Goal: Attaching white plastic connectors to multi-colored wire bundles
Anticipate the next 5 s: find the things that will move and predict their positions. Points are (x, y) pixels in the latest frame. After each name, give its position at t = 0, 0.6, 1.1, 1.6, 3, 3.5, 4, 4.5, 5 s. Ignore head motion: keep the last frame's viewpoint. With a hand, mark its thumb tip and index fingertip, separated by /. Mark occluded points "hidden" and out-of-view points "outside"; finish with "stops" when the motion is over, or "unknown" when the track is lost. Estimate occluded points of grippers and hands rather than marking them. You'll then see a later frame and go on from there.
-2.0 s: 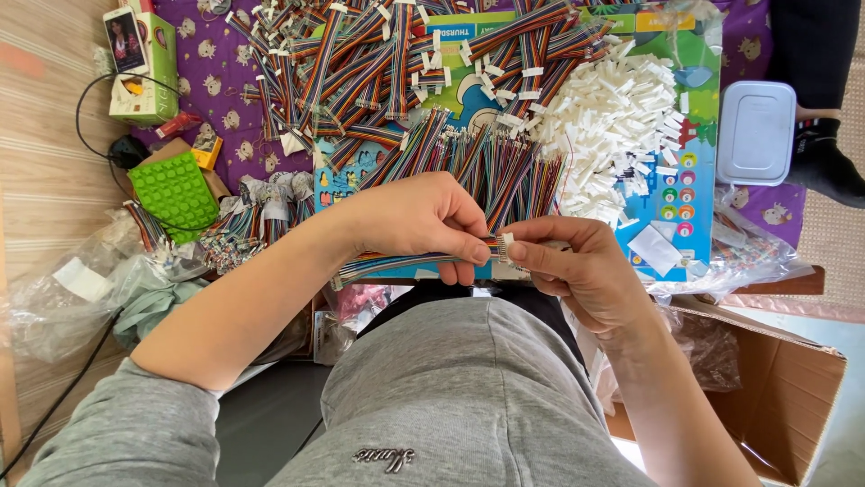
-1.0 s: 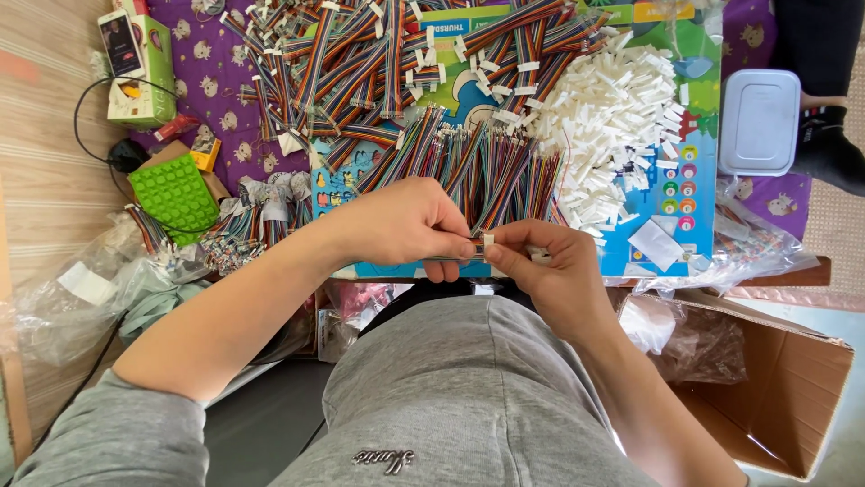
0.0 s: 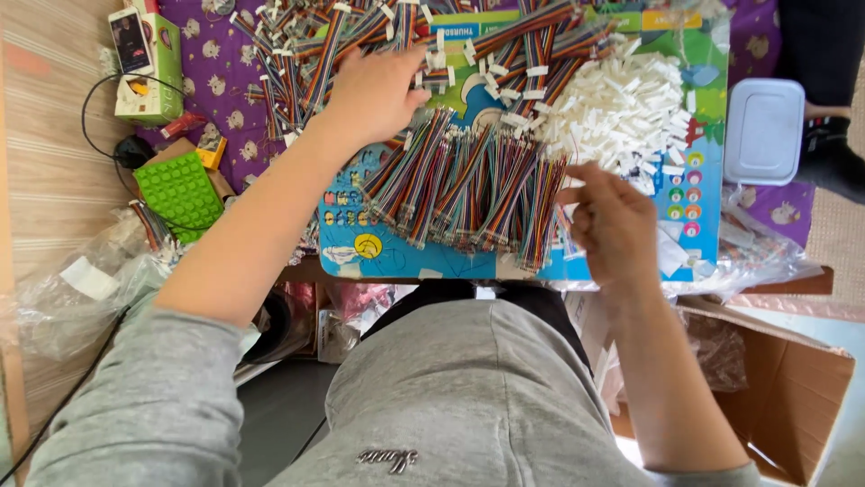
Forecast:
rainbow ribbon wire bundle: hidden (510, 191) (506, 182) (468, 186) (474, 242) (472, 240) (470, 239) (467, 239) (464, 235)
handful of white plastic connectors: hidden hidden (539, 269) hidden hidden hidden hidden (553, 229) (547, 225)
left hand: (430, 96)/(426, 48) (500, 227)/(491, 210) (506, 221)/(516, 237) (469, 140)/(480, 141) (514, 210)/(512, 208) (514, 213)/(514, 210) (513, 212)/(511, 210) (508, 208)/(505, 206) (519, 198)/(524, 206)
right hand: (587, 167)/(567, 173) (501, 230)/(497, 238) (513, 238)/(506, 243) (492, 253)/(487, 261) (521, 163)/(512, 187) (521, 162)/(513, 188) (510, 159)/(513, 194) (538, 171)/(510, 193) (523, 156)/(519, 175)

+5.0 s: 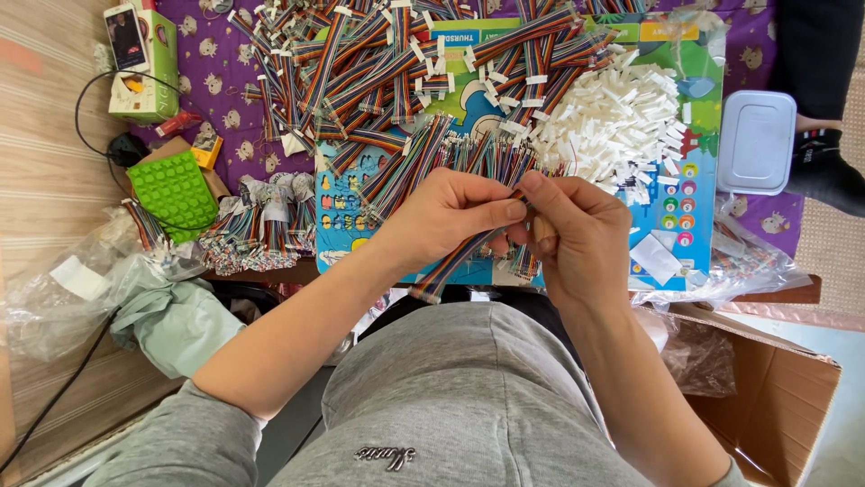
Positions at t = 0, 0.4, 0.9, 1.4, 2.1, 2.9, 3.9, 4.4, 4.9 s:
rainbow ribbon wire bundle: (468, 246) (433, 228) (450, 258) (440, 246) (423, 241) (420, 238) (418, 247) (416, 245) (418, 253)
white plastic connector: hidden hidden (510, 236) (508, 216) (508, 230) (508, 234) (506, 240) (502, 236) (499, 237)
handful of white plastic connectors: (548, 238) (544, 235) (540, 257) (540, 244) (553, 260) (559, 263) (556, 259) (555, 243) (548, 249)
left hand: (523, 212)/(528, 219) (483, 195)/(493, 201) (500, 247)/(504, 249) (498, 244)/(503, 243) (488, 246)/(489, 249) (491, 245)/(493, 250) (490, 257)/(492, 263) (484, 251)/(490, 253) (487, 248)/(491, 257)
right hand: (527, 170)/(523, 189) (541, 214)/(521, 182) (510, 225)/(504, 202) (514, 232)/(498, 197) (515, 236)/(508, 226) (517, 241)/(508, 225) (511, 245)/(503, 235) (506, 242)/(504, 231) (496, 239)/(495, 233)

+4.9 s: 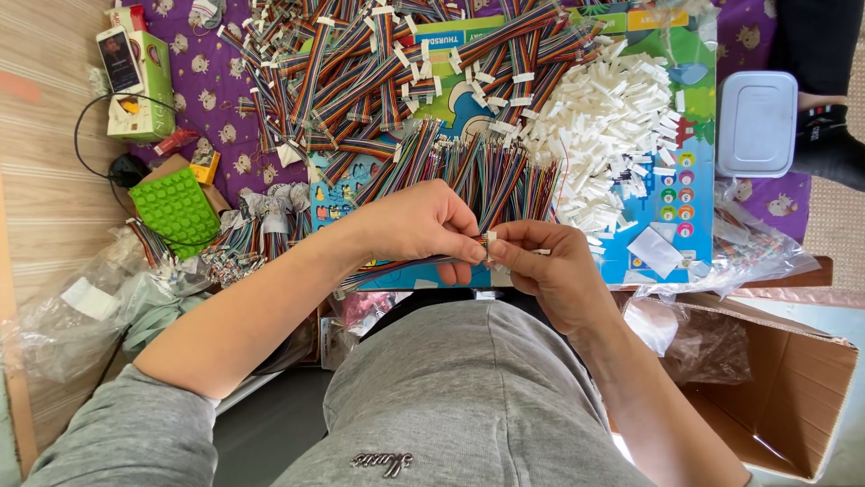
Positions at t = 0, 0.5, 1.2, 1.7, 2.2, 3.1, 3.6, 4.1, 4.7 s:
rainbow ribbon wire bundle: (409, 264) (416, 254) (443, 237) hidden hidden hidden hidden hidden hidden
rainbow ribbon wire bundle: hidden hidden hidden hidden (524, 200) (494, 174) (480, 252) (469, 248) (458, 245)
left hand: (477, 257)/(482, 265) (472, 254)/(471, 274) (479, 239)/(465, 258) (451, 157)/(455, 138) (509, 227)/(524, 235) (527, 219)/(529, 220) (533, 217)/(528, 227) (513, 216)/(517, 216) (506, 218)/(510, 218)
right hand: (488, 245)/(487, 240) (488, 249)/(492, 242) (496, 236)/(498, 232) (518, 263)/(543, 271) (531, 242)/(528, 249) (510, 252)/(501, 256) (545, 181)/(522, 193) (539, 186)/(516, 206) (526, 198)/(507, 198)

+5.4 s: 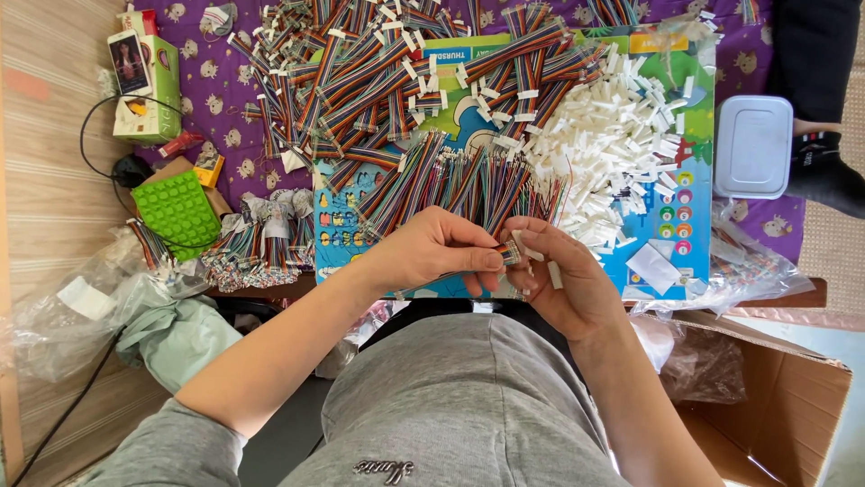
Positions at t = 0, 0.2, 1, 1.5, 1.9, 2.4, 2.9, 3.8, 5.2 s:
rainbow ribbon wire bundle: (446, 271) (447, 275) (422, 273) (420, 268) (418, 264) (418, 263) (428, 257) (377, 81) hidden
white plastic connector: (519, 241) (513, 250) (510, 266) (510, 263) (509, 262) (506, 254) (505, 253) hidden hidden
handful of white plastic connectors: (551, 272) (533, 266) (563, 297) (553, 278) (545, 262) (546, 257) (544, 259) hidden (542, 286)
left hand: (501, 265)/(505, 269) (501, 266)/(505, 270) (490, 281)/(487, 285) (488, 277)/(490, 281) (486, 275)/(491, 281) (487, 264)/(489, 274) (484, 259)/(485, 276) (426, 119)/(422, 70) (527, 243)/(532, 233)
right hand: (524, 236)/(509, 223) (511, 247)/(501, 240) (523, 277)/(514, 260) (518, 275)/(509, 258) (515, 270)/(508, 258) (507, 261)/(506, 251) (499, 260)/(503, 250) (555, 252)/(555, 275) (503, 281)/(503, 297)

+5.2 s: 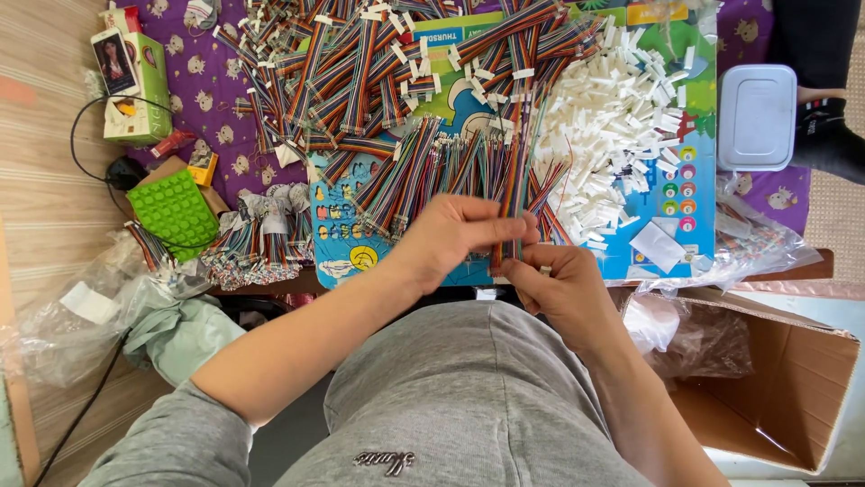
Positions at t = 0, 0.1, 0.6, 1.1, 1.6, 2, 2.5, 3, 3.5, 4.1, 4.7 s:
rainbow ribbon wire bundle: (514, 183) (495, 192) (483, 261) (475, 262) (467, 248) (456, 262) (449, 271) (433, 262) (434, 260) (429, 256) (428, 254)
white plastic connector: hidden hidden hidden hidden hidden (545, 211) (513, 242) (525, 252) (522, 254) (518, 264) (512, 258)
handful of white plastic connectors: (545, 269) (542, 276) (594, 223) (577, 235) (562, 246) (565, 266) (564, 277) (579, 282) hidden hidden hidden
left hand: (528, 226)/(532, 216) (514, 186)/(522, 186) (543, 229)/(537, 236) (538, 229)/(541, 232) (518, 221)/(517, 226) (513, 242)/(516, 244) (511, 262)/(512, 265) (503, 270)/(504, 272) (508, 270)/(506, 273) (503, 272)/(501, 278) (497, 266)/(498, 276)
right hand: (505, 266)/(505, 282) (501, 274)/(503, 290) (543, 193)/(532, 201) (534, 196)/(527, 197) (556, 186)/(525, 184) (538, 216)/(530, 207) (522, 246)/(516, 233) (536, 261)/(523, 245) (535, 263)/(521, 244) (526, 274)/(516, 257) (522, 267)/(512, 252)

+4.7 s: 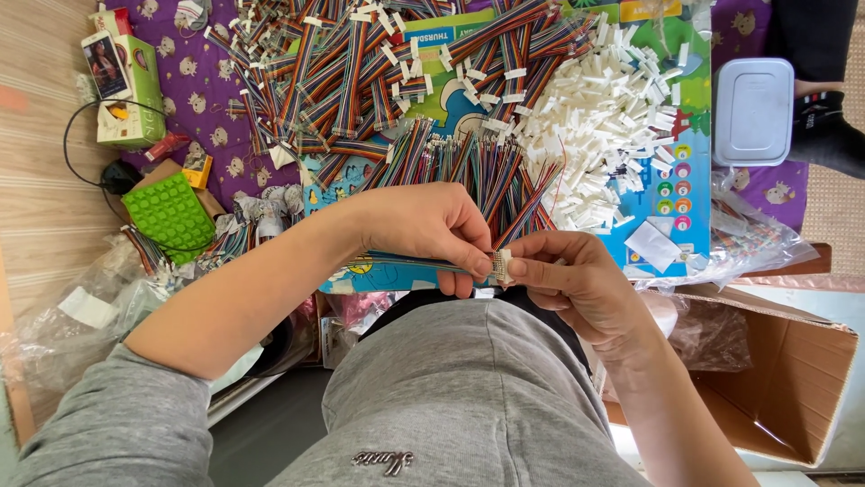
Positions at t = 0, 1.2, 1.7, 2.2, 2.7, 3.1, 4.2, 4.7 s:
rainbow ribbon wire bundle: (419, 261) (435, 256) (451, 247) hidden hidden hidden hidden hidden
rainbow ribbon wire bundle: hidden hidden hidden (532, 211) (526, 212) (502, 191) (469, 280) (459, 276)
white plastic connector: (504, 264) (502, 251) (505, 240) hidden hidden hidden hidden hidden
left hand: (487, 274)/(489, 283) (489, 260)/(483, 281) (488, 250)/(480, 266) (507, 248)/(498, 245) (511, 239)/(500, 239) (517, 249)/(515, 250) (509, 248)/(514, 247) (518, 244)/(518, 241)
right hand: (514, 273)/(505, 258) (499, 259)/(500, 247) (501, 247)/(504, 240) (525, 265)/(520, 279) (518, 256)/(508, 264) (500, 259)/(494, 266) (519, 211)/(500, 212) (507, 198)/(499, 197)

